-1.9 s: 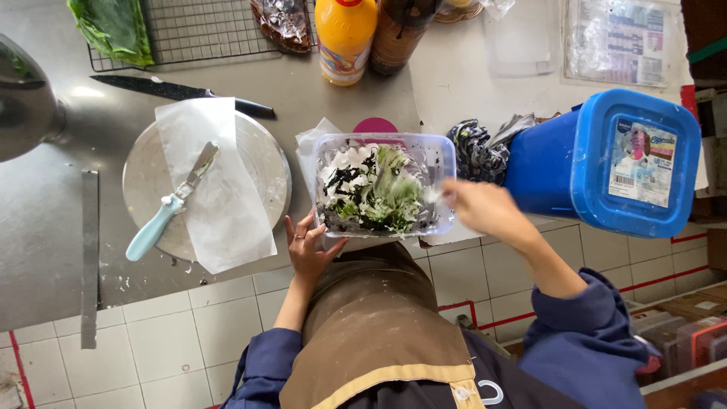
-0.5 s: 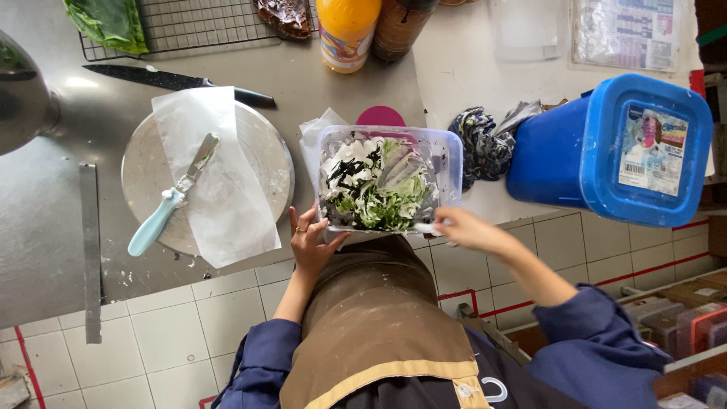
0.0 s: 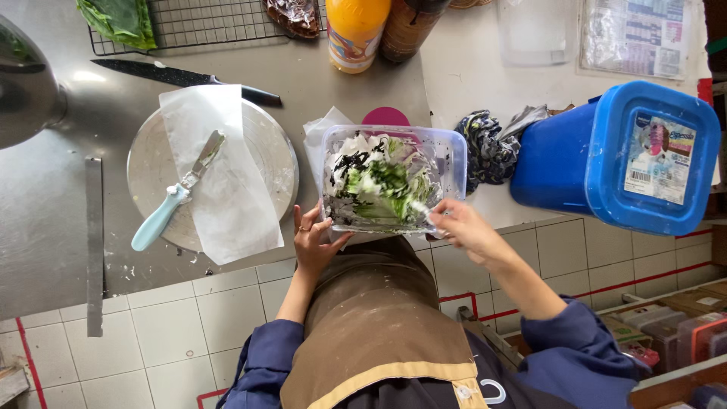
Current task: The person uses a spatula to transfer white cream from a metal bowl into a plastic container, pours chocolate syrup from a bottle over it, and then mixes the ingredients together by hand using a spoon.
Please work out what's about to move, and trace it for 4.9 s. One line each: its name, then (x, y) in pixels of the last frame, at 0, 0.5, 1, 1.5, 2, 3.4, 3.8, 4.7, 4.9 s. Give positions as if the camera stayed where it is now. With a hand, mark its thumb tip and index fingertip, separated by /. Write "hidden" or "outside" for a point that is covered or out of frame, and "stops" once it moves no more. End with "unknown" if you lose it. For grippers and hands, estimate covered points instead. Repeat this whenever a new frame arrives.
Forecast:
metal spoon: (418, 207) (418, 182) (413, 202) (404, 196) (443, 198) (412, 203) (412, 214) (421, 193) (375, 193)
right hand: (431, 216)/(432, 220) (432, 192)/(433, 187) (422, 208)/(423, 204) (431, 203)/(415, 192) (457, 197)/(449, 187) (430, 215)/(429, 220) (429, 224)/(428, 216) (447, 207)/(442, 199) (401, 198)/(391, 194)

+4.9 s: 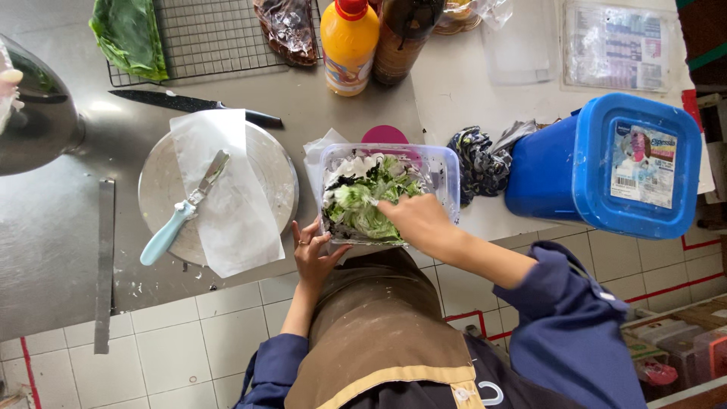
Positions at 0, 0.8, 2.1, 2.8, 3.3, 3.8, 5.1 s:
metal spoon: (374, 203) (395, 197) (382, 210) (402, 160) (358, 160) (337, 182) (348, 170)
right hand: (398, 208)/(389, 204) (428, 206)/(420, 198) (403, 215)/(387, 206) (416, 158)/(414, 154) (364, 153)/(364, 152) (352, 166)/(353, 170) (368, 164)/(363, 163)

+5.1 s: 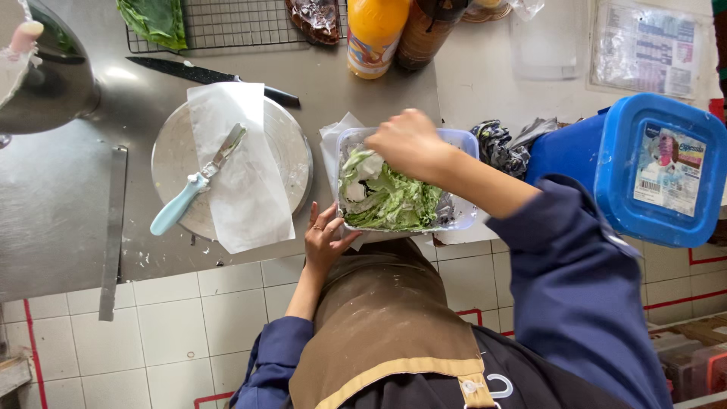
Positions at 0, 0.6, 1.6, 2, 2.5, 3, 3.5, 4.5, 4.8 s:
metal spoon: (366, 157) (387, 184) (382, 173) (368, 173) (386, 178) (403, 196) (446, 154) (407, 222) (399, 198)
clear plastic container of cream: (407, 180) (406, 180) (406, 178) (406, 181) (404, 182) (404, 187) (401, 183) (390, 169) (388, 167)
right hand: (387, 152)/(381, 151) (414, 190)/(425, 191) (416, 177)/(419, 175) (393, 175)/(388, 174) (394, 184)/(387, 179) (430, 199)/(411, 194) (460, 158)/(463, 154) (414, 221)/(417, 233) (408, 202)/(407, 214)

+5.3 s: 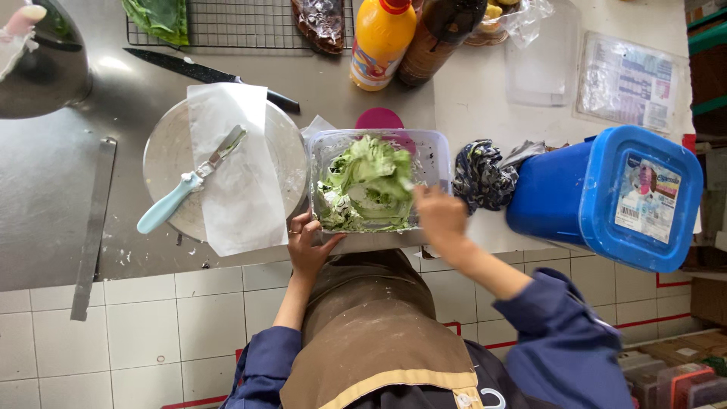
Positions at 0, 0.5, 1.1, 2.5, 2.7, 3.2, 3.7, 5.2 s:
metal spoon: (407, 185) (399, 184) (416, 189) (397, 220) (430, 211) (401, 197) (395, 202) (366, 179)
right hand: (424, 196)/(423, 190) (415, 191)/(415, 184) (439, 203)/(439, 200) (408, 225)/(404, 234) (438, 221)/(438, 223) (416, 202)/(414, 200) (417, 208)/(415, 207) (391, 198)/(378, 186)

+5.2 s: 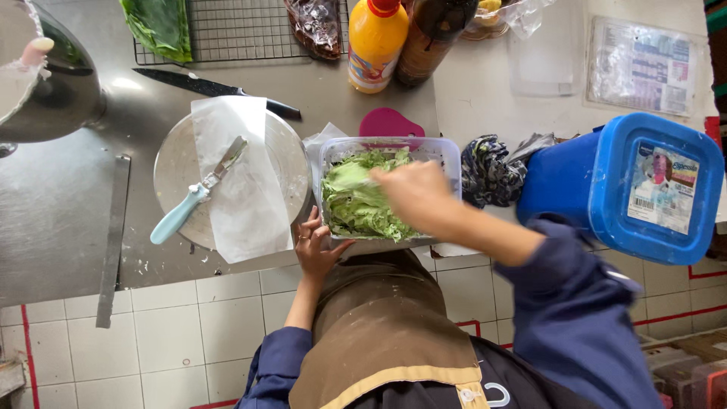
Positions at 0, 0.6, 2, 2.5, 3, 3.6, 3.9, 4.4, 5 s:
metal spoon: (370, 178) (364, 206) (352, 153) (354, 164) (367, 200) (375, 154) (349, 156) (362, 149) (462, 180)
right hand: (396, 196)/(383, 185) (385, 213)/(373, 206) (353, 154)/(354, 147) (373, 168)/(369, 165) (382, 196)/(376, 196) (398, 149)/(401, 151) (375, 151)/(378, 150) (385, 151)/(385, 149) (485, 187)/(473, 177)

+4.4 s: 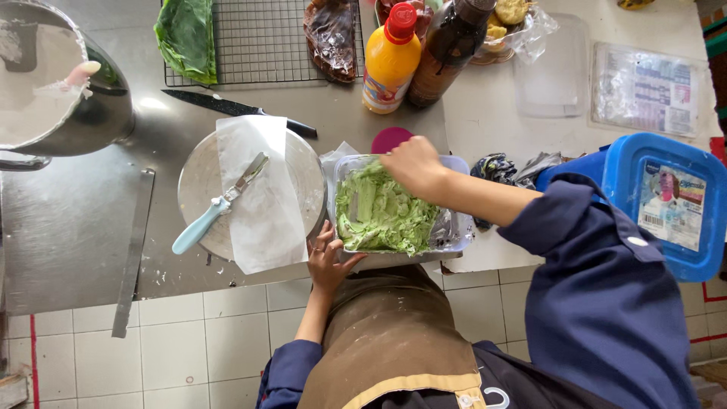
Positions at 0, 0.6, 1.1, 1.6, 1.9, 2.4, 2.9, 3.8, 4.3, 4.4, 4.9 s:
metal spoon: (376, 166) (473, 197) (474, 231) (432, 254) (403, 230) (439, 218) (451, 191) (451, 207) (448, 214) (422, 231) (441, 249)
right hand: (398, 168)/(398, 166) (496, 203)/(484, 194) (489, 228)/(488, 226) (437, 254)/(443, 266) (412, 235)/(409, 246) (455, 229)/(462, 226) (476, 205)/(470, 204) (472, 223)/(470, 218) (468, 223)/(464, 215) (443, 256)/(435, 236) (450, 250)/(448, 242)

